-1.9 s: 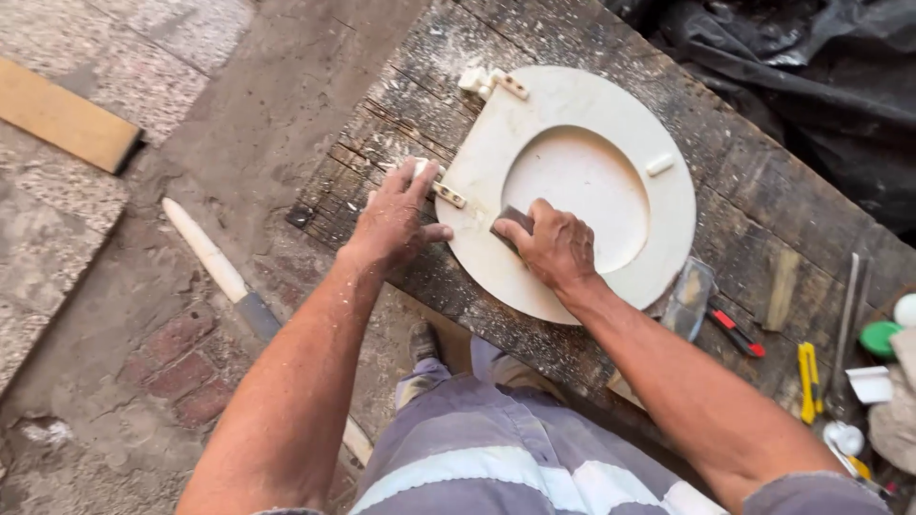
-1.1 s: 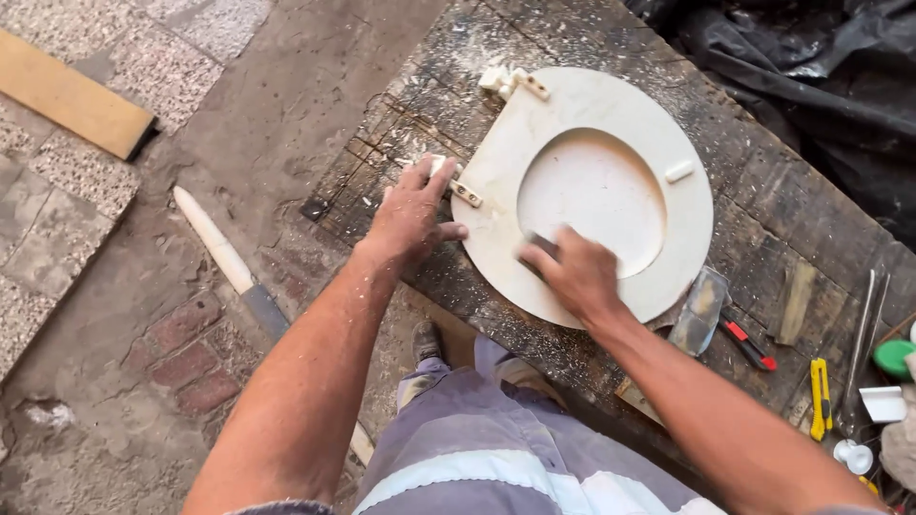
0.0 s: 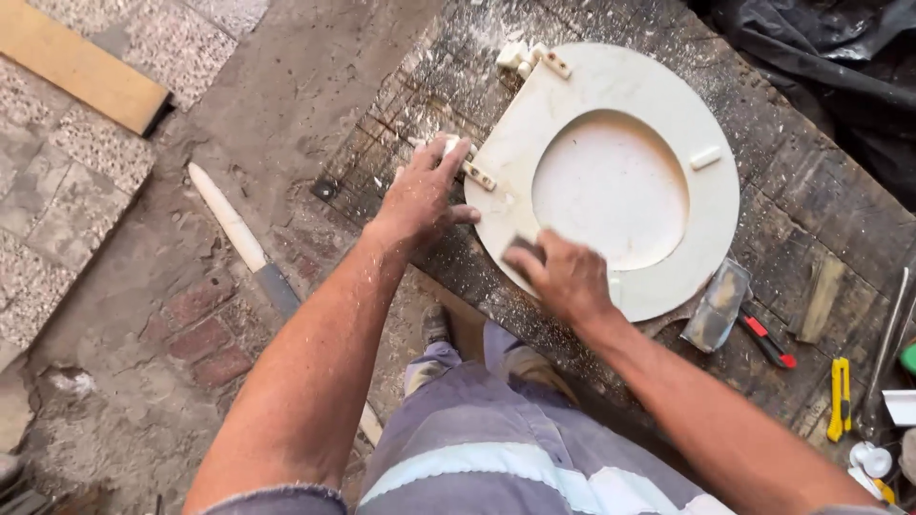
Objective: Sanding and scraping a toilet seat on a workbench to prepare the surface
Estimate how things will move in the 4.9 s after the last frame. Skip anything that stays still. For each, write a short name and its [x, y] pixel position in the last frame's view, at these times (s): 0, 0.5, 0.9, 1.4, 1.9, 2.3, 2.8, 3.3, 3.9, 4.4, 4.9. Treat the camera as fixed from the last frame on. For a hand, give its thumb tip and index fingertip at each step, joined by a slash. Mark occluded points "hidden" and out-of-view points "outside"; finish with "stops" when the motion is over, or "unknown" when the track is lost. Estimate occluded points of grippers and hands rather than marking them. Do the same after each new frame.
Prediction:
small brown sanding block with green sandpaper: [524, 253] [547, 264] [533, 266] [512, 251] [543, 288] [632, 343] [636, 360] [636, 364] [632, 356] [637, 363] [630, 327]
left hand: [476, 217]/[463, 140] [476, 216]/[463, 143] [476, 217]/[463, 144] [473, 215]/[463, 142] [476, 215]/[460, 139] [575, 374]/[586, 299] [508, 277]/[485, 190] [521, 270]/[505, 182] [544, 367]/[537, 282] [538, 355]/[532, 276] [500, 295]/[480, 216]
right hand: [504, 250]/[538, 262] [517, 263]/[551, 271] [514, 261]/[544, 271] [493, 254]/[523, 264] [514, 279]/[544, 293] [619, 324]/[629, 352] [624, 341]/[628, 367] [623, 344]/[626, 368] [618, 338]/[623, 362] [626, 345]/[629, 370] [591, 320]/[598, 328]

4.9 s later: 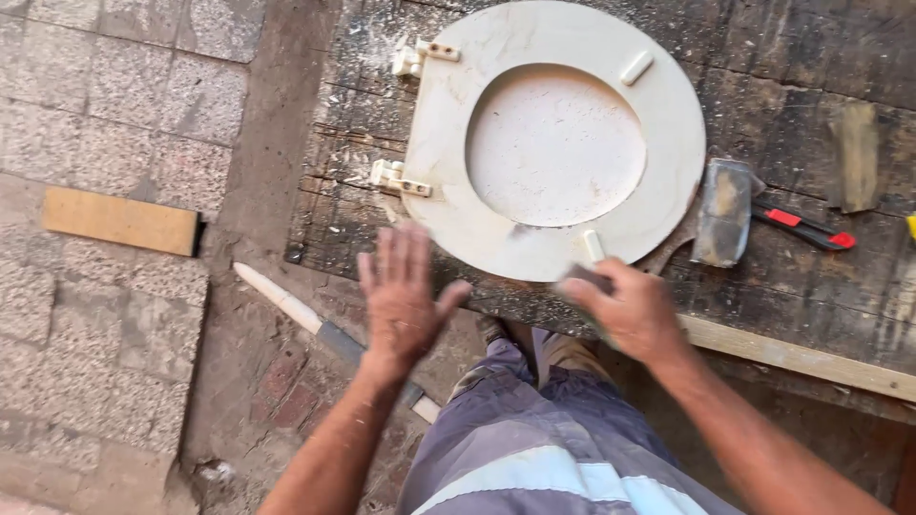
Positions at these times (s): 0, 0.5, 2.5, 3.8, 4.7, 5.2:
small brown sanding block with green sandpaper: [588, 283] [731, 288] hidden [711, 264] stops
wide scraper with pale handle: [684, 233] [684, 233] [771, 216] [549, 295] [554, 300] [528, 294]
left hand: [475, 293]/[422, 228] [437, 247]/[386, 209] [423, 227]/[380, 194] [436, 224]/[383, 186] stops
right hand: [563, 286]/[580, 291] [694, 289]/[716, 292] [793, 201]/[754, 206] [524, 265]/[530, 249] [526, 267]/[528, 253] [510, 266]/[515, 257]

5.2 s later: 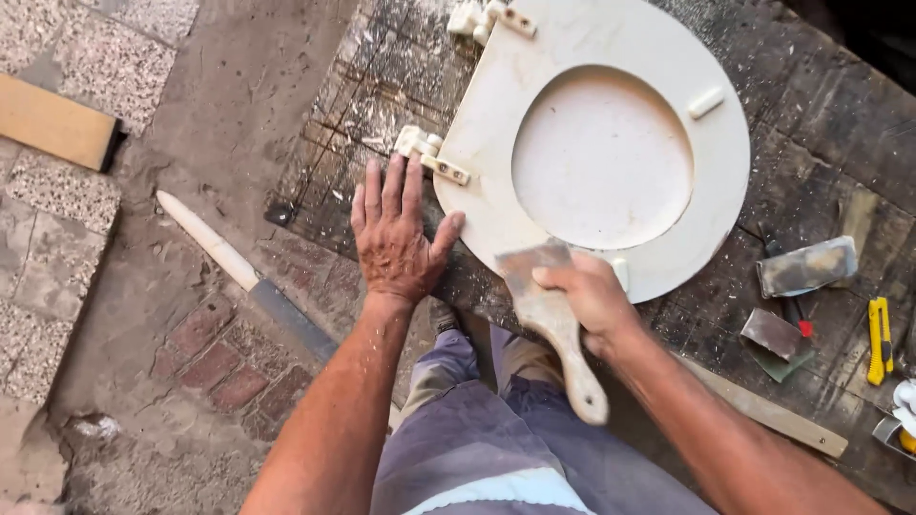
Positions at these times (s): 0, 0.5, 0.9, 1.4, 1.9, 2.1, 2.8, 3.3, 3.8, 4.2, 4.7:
wide scraper with pale handle: [548, 312] [532, 300] [529, 299] [549, 321] [544, 307] [558, 321] [524, 305] [582, 315] [555, 312] [548, 306] [566, 326]
left hand: [463, 216]/[416, 158] [463, 214]/[416, 157] [463, 216]/[416, 158] [464, 214]/[415, 157] [463, 211]/[415, 156] [462, 213]/[414, 156] [448, 206]/[415, 155] [451, 206]/[416, 154] [451, 201]/[415, 135] [451, 200]/[415, 132] [451, 200]/[426, 138]
right hand: [541, 280]/[541, 269] [528, 265]/[530, 252] [515, 259]/[517, 244] [536, 286]/[535, 271] [533, 275]/[534, 259] [541, 282]/[541, 265] [515, 270]/[515, 253] [567, 283]/[565, 262] [550, 275]/[551, 266] [543, 268]/[548, 260] [549, 288]/[555, 284]

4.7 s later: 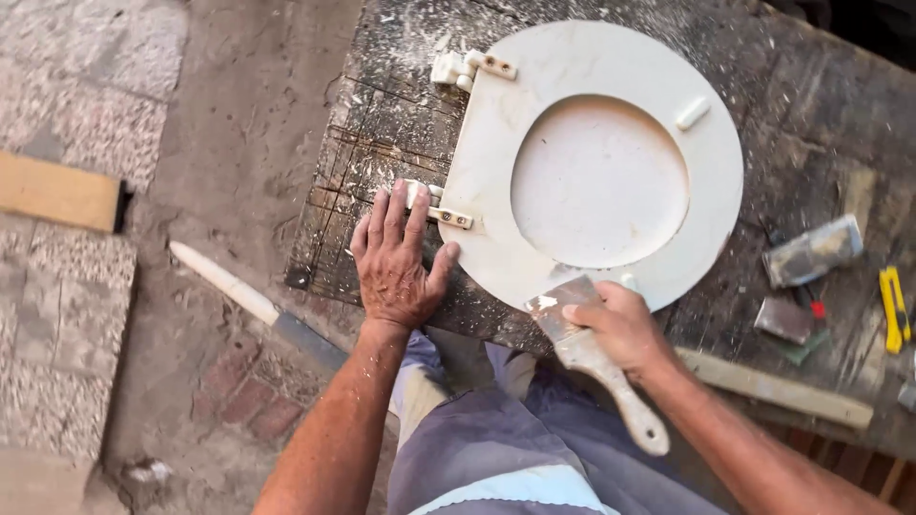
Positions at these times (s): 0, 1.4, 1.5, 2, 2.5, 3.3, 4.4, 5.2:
wide scraper with pale handle: [584, 348] [549, 358] [519, 337] [543, 362] [512, 342] [522, 350] [524, 311] [542, 344]
right hand: [563, 315]/[567, 306] [531, 314]/[542, 308] [512, 301]/[525, 290] [521, 313]/[539, 303] [509, 305]/[522, 302] [522, 316]/[533, 311] [513, 279]/[519, 283] [531, 306]/[535, 305]

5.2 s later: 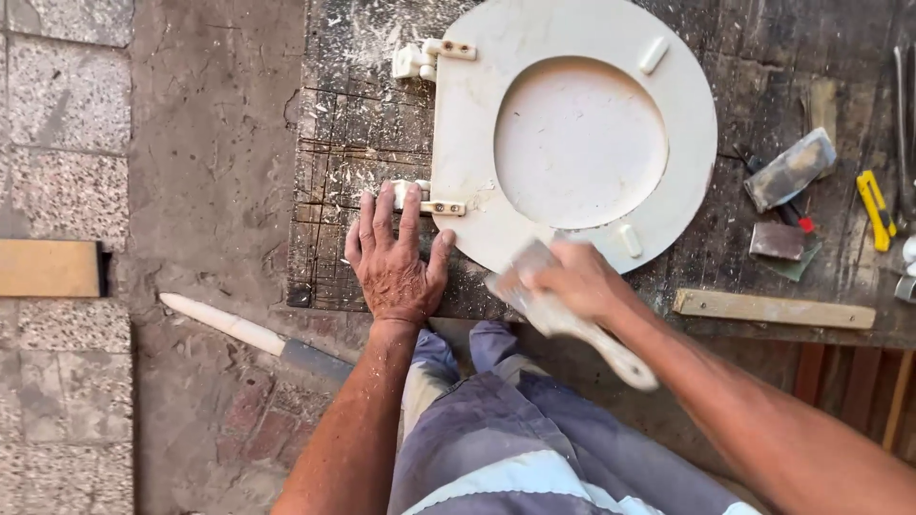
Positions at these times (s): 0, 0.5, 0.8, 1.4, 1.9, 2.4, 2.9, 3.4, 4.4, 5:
small brown sanding block with green sandpaper: [779, 243] [779, 243] [779, 243] [779, 243] [779, 243] [779, 243] [779, 243] [779, 243] [783, 246] [791, 261]
wide scraper with pale handle: [552, 310] [541, 326] [541, 321] [545, 324] [509, 310] [522, 320] [580, 336] [760, 141] [742, 143] [742, 143]
left hand: [453, 232]/[418, 189] [453, 232]/[416, 188] [454, 231]/[416, 187] [453, 233]/[415, 189] [430, 225]/[417, 188] [420, 225]/[422, 193] [422, 229]/[426, 202] [503, 259]/[419, 186] [454, 232]/[418, 189] [476, 243]/[417, 192]
right hand: [535, 275]/[538, 274] [516, 298]/[525, 301] [516, 289]/[523, 293] [513, 292]/[526, 296] [486, 288]/[502, 291] [495, 290]/[510, 292] [540, 297]/[546, 287] [782, 128]/[789, 127] [754, 231]/[790, 208] [770, 230]/[794, 245]

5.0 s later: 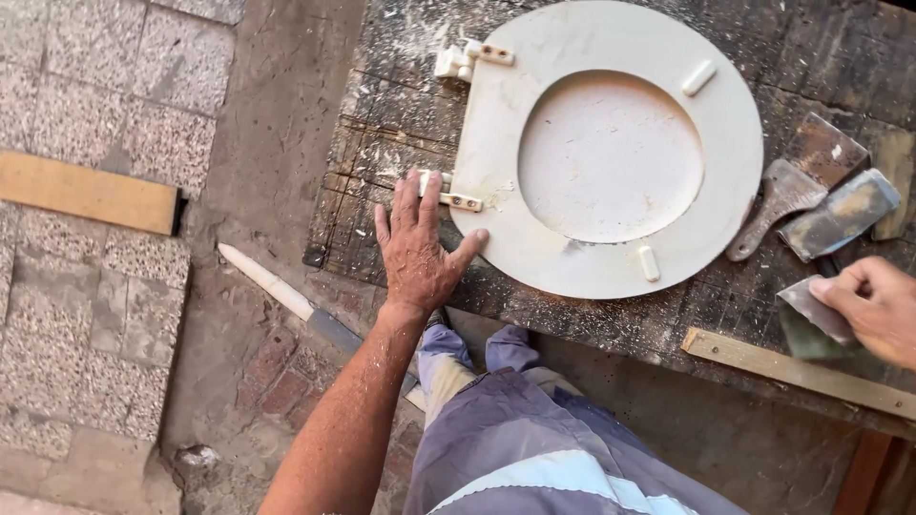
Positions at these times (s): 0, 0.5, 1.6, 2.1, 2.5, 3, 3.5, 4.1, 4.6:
small brown sanding block with green sandpaper: [816, 310] [548, 296] [497, 249] [500, 249] [503, 249] [506, 249] [492, 244] [519, 266] [535, 269]
left hand: [484, 235]/[435, 176] [482, 230]/[437, 175] [481, 229]/[437, 175] [454, 247]/[431, 166] [478, 261]/[448, 173] [497, 265]/[463, 186] [492, 254]/[445, 178] [501, 275]/[442, 178] [504, 272]/[444, 176]
right hand: [814, 281]/[840, 303] [547, 278]/[548, 263] [503, 259]/[536, 235] unknown

